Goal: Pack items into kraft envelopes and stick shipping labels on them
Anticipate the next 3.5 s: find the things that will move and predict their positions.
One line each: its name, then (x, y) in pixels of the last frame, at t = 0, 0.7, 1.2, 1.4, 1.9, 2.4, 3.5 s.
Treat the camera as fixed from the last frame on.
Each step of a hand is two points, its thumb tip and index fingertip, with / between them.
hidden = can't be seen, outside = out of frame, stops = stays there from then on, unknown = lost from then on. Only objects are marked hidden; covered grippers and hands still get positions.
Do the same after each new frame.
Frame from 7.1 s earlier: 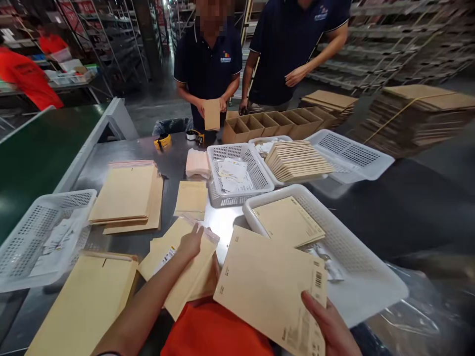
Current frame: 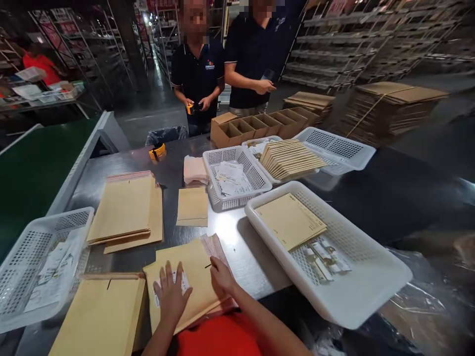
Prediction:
thin adhesive backing strip: (217, 252) (219, 259) (254, 230) (250, 243) (241, 270) stops
left hand: (183, 286)/(178, 266) (201, 293)/(206, 264) (200, 293)/(205, 264) (202, 293)/(205, 264) (203, 293)/(201, 259) (202, 291)/(192, 258) (153, 298)/(152, 298)
right hand: (212, 268)/(206, 267) (231, 298)/(227, 298) (265, 240)/(259, 247) (248, 240)/(254, 251) (216, 264)/(216, 268) (205, 276)/(205, 276) (205, 274)/(213, 283)

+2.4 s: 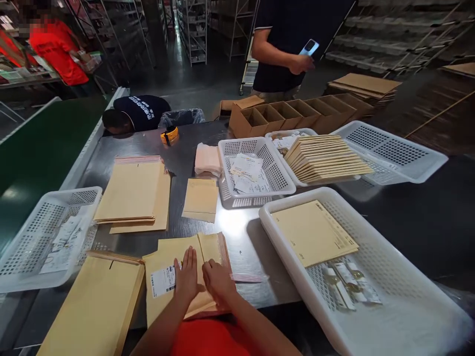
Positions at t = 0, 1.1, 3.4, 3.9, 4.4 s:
kraft padded envelope with shipping label: (184, 277) (177, 290) hidden (93, 309) (93, 309)
left hand: (201, 285)/(194, 251) (152, 285)/(151, 284) unknown
right hand: (206, 273)/(205, 272) (207, 271)/(214, 282) (237, 271)/(237, 273) unknown

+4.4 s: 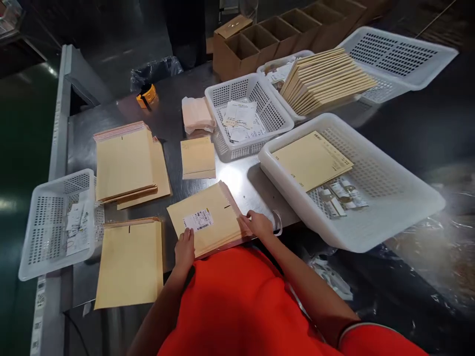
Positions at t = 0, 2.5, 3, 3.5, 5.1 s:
flat kraft product packs with barcodes: (312, 160) (312, 160) (312, 160) (298, 167) (256, 214)
kraft padded envelope with shipping label: (206, 220) hidden (192, 217) hidden (222, 228)

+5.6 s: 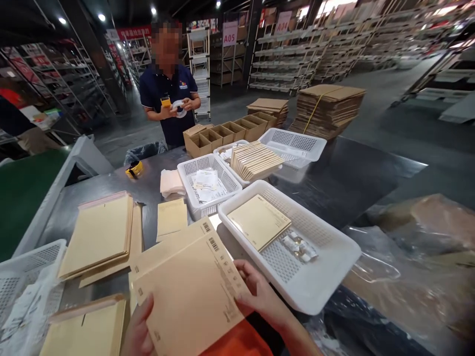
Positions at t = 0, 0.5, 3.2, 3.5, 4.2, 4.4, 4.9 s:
flat kraft product packs with barcodes: (189, 291) (192, 317) hidden hidden hidden hidden hidden
kraft padded envelope with shipping label: (135, 287) (135, 287) (174, 290) (163, 298) (157, 297) (161, 298) (161, 300)
thin adhesive backing strip: hidden hidden (204, 255) (194, 260) (185, 260) (191, 268) (213, 230)
left hand: (155, 294)/(166, 286) (143, 282)/(148, 265) unknown
right hand: (237, 295)/(227, 265) (222, 281)/(218, 268) (197, 269)/(193, 269) unknown

